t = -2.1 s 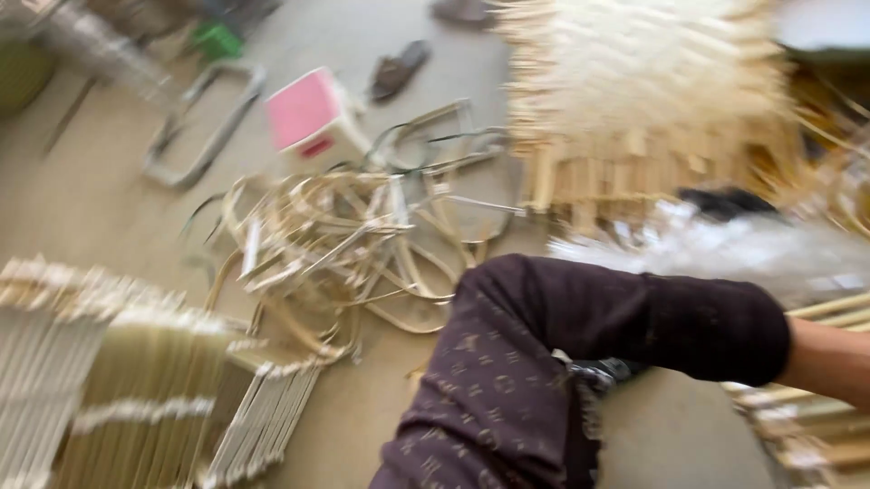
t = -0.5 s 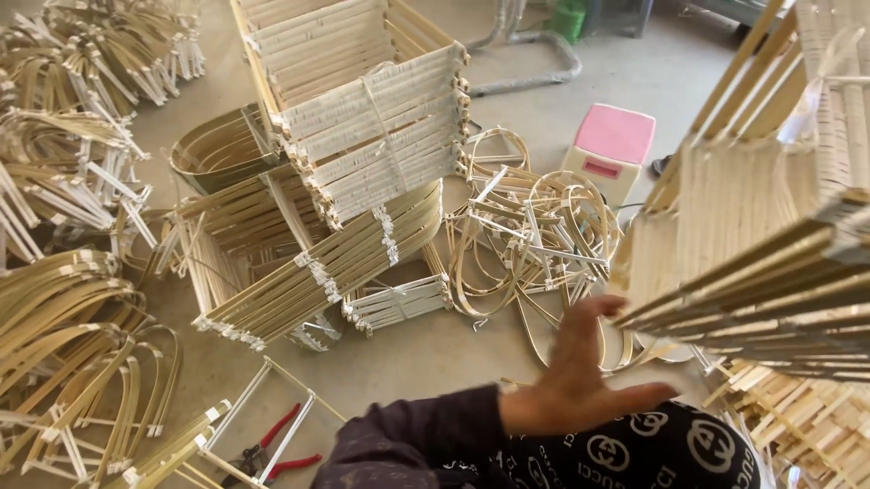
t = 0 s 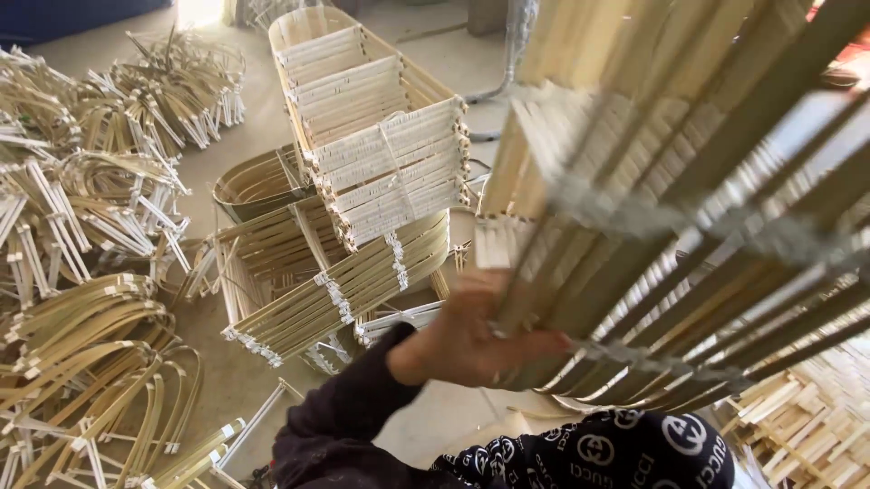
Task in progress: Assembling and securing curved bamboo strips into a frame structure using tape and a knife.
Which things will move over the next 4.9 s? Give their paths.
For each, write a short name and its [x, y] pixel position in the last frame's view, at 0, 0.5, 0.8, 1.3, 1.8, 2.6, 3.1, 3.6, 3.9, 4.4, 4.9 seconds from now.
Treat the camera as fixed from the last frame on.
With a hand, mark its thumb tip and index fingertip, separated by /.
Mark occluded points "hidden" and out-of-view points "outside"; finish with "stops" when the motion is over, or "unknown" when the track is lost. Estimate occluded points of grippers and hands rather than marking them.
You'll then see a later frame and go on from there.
bundled stack of arched bamboo frames: [680, 217] [283, 149] [147, 125] [264, 201] hidden hidden hidden hidden hidden hidden hidden

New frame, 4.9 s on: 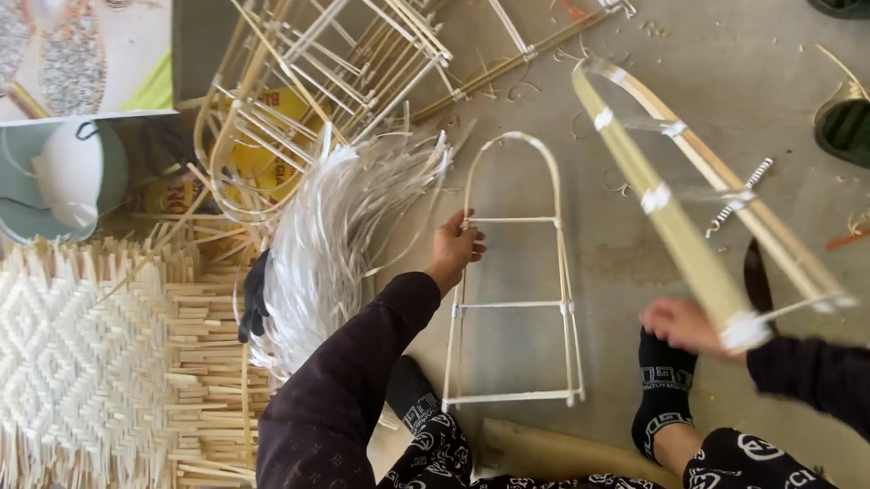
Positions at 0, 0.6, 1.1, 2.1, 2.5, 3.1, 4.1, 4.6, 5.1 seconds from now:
arched bamboo frame with white crossbars: [700, 197] [646, 191] [633, 188] [654, 258] [650, 235] [588, 199] [681, 254] [774, 290] [790, 350]
arched bamboo frame with white crossbars: [514, 278] [552, 253] [549, 252] [588, 252] stops
knife with dark blade and wooden handle: [759, 285] [759, 285] [759, 285] [759, 285] [759, 285] [759, 285] [828, 434] [822, 432] [768, 431]
left hand: [478, 228]/[478, 210] [509, 206]/[487, 194] [507, 206]/[501, 195] [599, 302]/[607, 312] [587, 309]/[594, 321] [622, 231]/[633, 262] [674, 260]/[688, 272] [709, 251]/[697, 286] [691, 269]/[679, 302]
right hand: [644, 318]/[643, 323] [687, 196]/[707, 183] [697, 213]/[687, 207] [713, 203]/[700, 192] [697, 228]/[684, 223] [675, 242]/[667, 230] [768, 331]/[717, 287] [750, 317]/[712, 300] [703, 344]/[676, 307]

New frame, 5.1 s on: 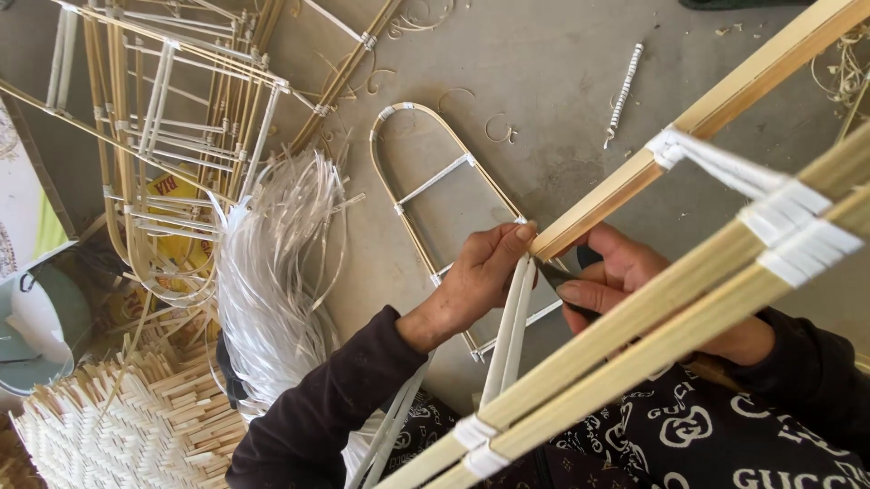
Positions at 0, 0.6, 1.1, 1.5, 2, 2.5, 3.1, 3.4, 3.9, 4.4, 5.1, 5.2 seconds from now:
arched bamboo frame with white crossbars: [652, 265] [638, 257] [672, 283] [662, 286] [607, 241] [581, 297] [594, 313] [533, 273] [560, 321] [597, 325] [591, 315] [569, 324]
knife with dark blade and wooden handle: [666, 346] [667, 348] [678, 351] [661, 352] [661, 358] [697, 349] [699, 362] [664, 366] [689, 365] [682, 366] [694, 362] [682, 362]
left hand: [525, 226]/[537, 258] [516, 216]/[531, 237] [530, 217]/[539, 240] [515, 247]/[528, 276] [509, 244]/[526, 274] [487, 297]/[491, 335] [475, 306]/[485, 336] [494, 266]/[514, 299] [476, 320]/[480, 358] [479, 308]/[483, 343] [478, 309]/[490, 345] [476, 328]/[489, 348]
right hand: [569, 290]/[546, 258] [563, 281]/[537, 248] [570, 281]/[538, 248] [584, 286]/[564, 264] [553, 286]/[524, 269] [608, 270]/[582, 250] [584, 293]/[560, 275] [535, 307]/[521, 302] [595, 289]/[585, 299] [576, 308]/[552, 298] [593, 307]/[567, 295] [599, 307]/[577, 300]

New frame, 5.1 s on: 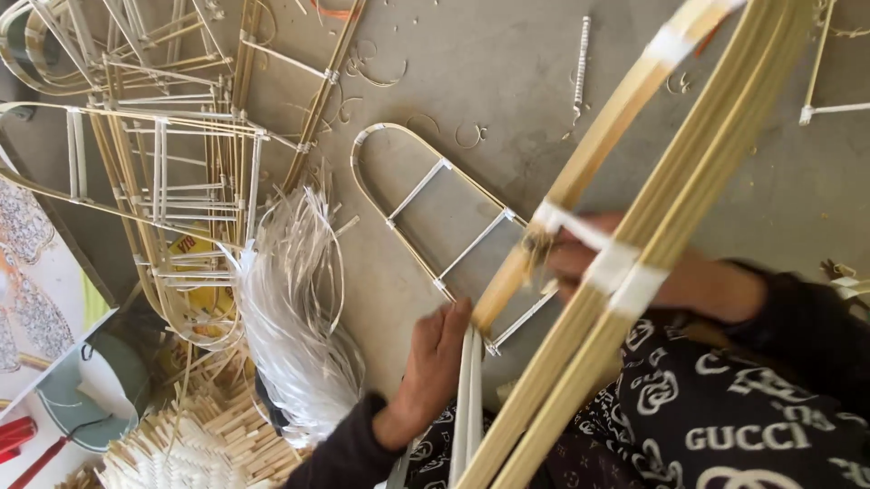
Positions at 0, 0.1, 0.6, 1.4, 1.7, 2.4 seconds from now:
arched bamboo frame with white crossbars: [571, 292] [553, 304] [532, 300] [563, 306] [543, 326] [538, 326]
knife with dark blade and wooden handle: [673, 319] [662, 322] [653, 317] [651, 334] [651, 329] [662, 330]
left hand: [460, 305]/[482, 338] [463, 324]/[482, 341] [451, 317]/[469, 347] [455, 315]/[468, 348] [445, 340]/[464, 370] [444, 331]/[465, 368]
right hand: [565, 283]/[544, 276] [573, 282]/[554, 280] [554, 276]/[544, 279] [530, 295]/[507, 279] [566, 308]/[540, 286] [553, 293]/[534, 297]

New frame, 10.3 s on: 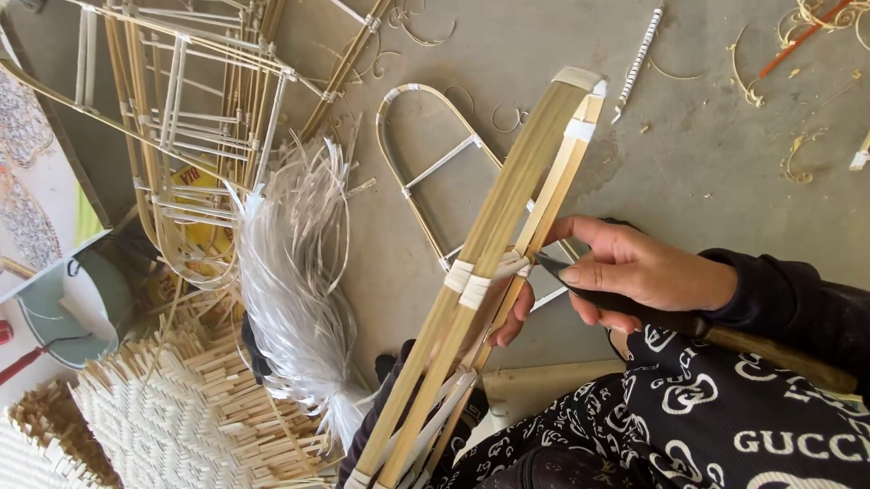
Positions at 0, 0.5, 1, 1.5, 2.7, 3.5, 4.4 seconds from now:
arched bamboo frame with white crossbars: [476, 306] [495, 361] [526, 323] [502, 306] [532, 318] [532, 339] [527, 332]
knife with dark blade and wooden handle: [693, 326] [720, 343] [708, 312] [689, 317] [684, 328] [683, 327] [681, 337]
left hand: [498, 273]/[529, 263] [500, 316]/[530, 309] [514, 246]/[530, 262] [512, 221]/[540, 235] [518, 228]/[538, 252] [512, 252]/[529, 272] [510, 242]/[534, 258]
right hand: [571, 272]/[529, 247] [601, 271]/[567, 263] [605, 236]/[584, 238] [569, 252]/[542, 234] [564, 272]/[548, 279] [584, 269]/[565, 276] [560, 283]/[548, 291]

